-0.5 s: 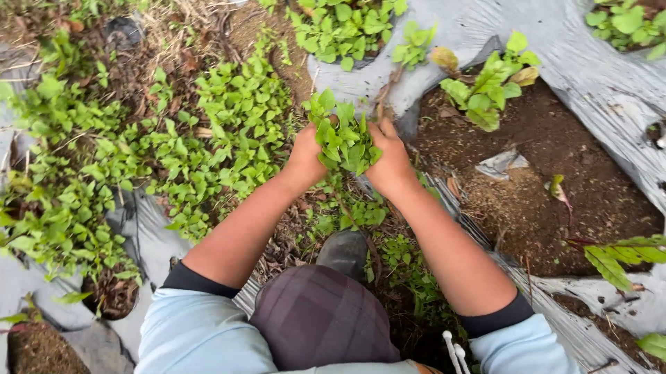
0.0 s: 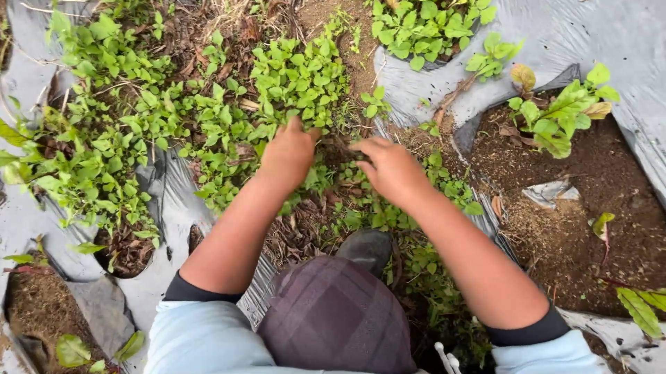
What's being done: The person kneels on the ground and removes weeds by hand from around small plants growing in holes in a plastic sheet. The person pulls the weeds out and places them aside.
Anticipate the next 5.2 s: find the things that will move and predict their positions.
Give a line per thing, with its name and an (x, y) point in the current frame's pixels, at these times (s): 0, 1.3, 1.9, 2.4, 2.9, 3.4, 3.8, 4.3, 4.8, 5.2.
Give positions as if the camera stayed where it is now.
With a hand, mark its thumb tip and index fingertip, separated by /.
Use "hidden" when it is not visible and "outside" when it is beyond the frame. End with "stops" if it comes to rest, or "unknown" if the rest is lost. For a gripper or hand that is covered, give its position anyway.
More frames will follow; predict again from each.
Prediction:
small bunch of green weeds: (447, 183) (447, 189) (440, 190) (436, 184) (441, 170) (501, 143) (507, 175) (547, 144) (618, 144) (560, 156)
small weed sprig with roots: hidden (453, 145) (428, 142) (409, 155) (410, 137) (432, 143) hidden hidden hidden hidden
dry brown twig: (451, 99) (451, 99) (451, 99) (451, 99) (476, 103) (475, 102) (475, 102) hidden hidden hidden
left hand: (312, 163)/(317, 143) (464, 152)/(465, 143) (435, 146)/(437, 143) (406, 163)/(411, 150) (414, 141)/(415, 133) (432, 147)/(439, 141) (463, 118)/(482, 101) (496, 144)/(504, 139) (486, 148)/(509, 144) (486, 141)/(498, 141)
right hand: (365, 166)/(351, 150) (464, 190)/(456, 183) (452, 188)/(448, 176) (454, 177)/(434, 165) (456, 175)/(441, 151) (504, 155)/(502, 119) (516, 183)/(513, 164) (530, 142)/(569, 128) (600, 148)/(611, 140) (554, 166)/(568, 148)

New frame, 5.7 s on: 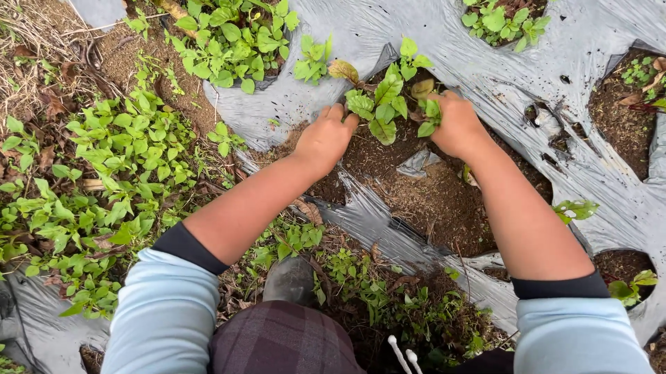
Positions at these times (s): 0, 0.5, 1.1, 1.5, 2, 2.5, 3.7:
small bunch of green weeds: (429, 116) (398, 148) (227, 192) (216, 225) hidden hidden hidden
left hand: (340, 134)/(351, 125) (352, 159)/(357, 156) (208, 199)/(206, 176) (199, 207)/(187, 186) (349, 137)/(343, 130) (354, 141)/(351, 123) (373, 139)/(379, 127)
right hand: (434, 125)/(428, 100) (400, 155)/(395, 127) (240, 199)/(228, 161) (224, 205)/(212, 199) (385, 133)/(393, 119) (394, 120)/(405, 110) (402, 117)/(404, 87)

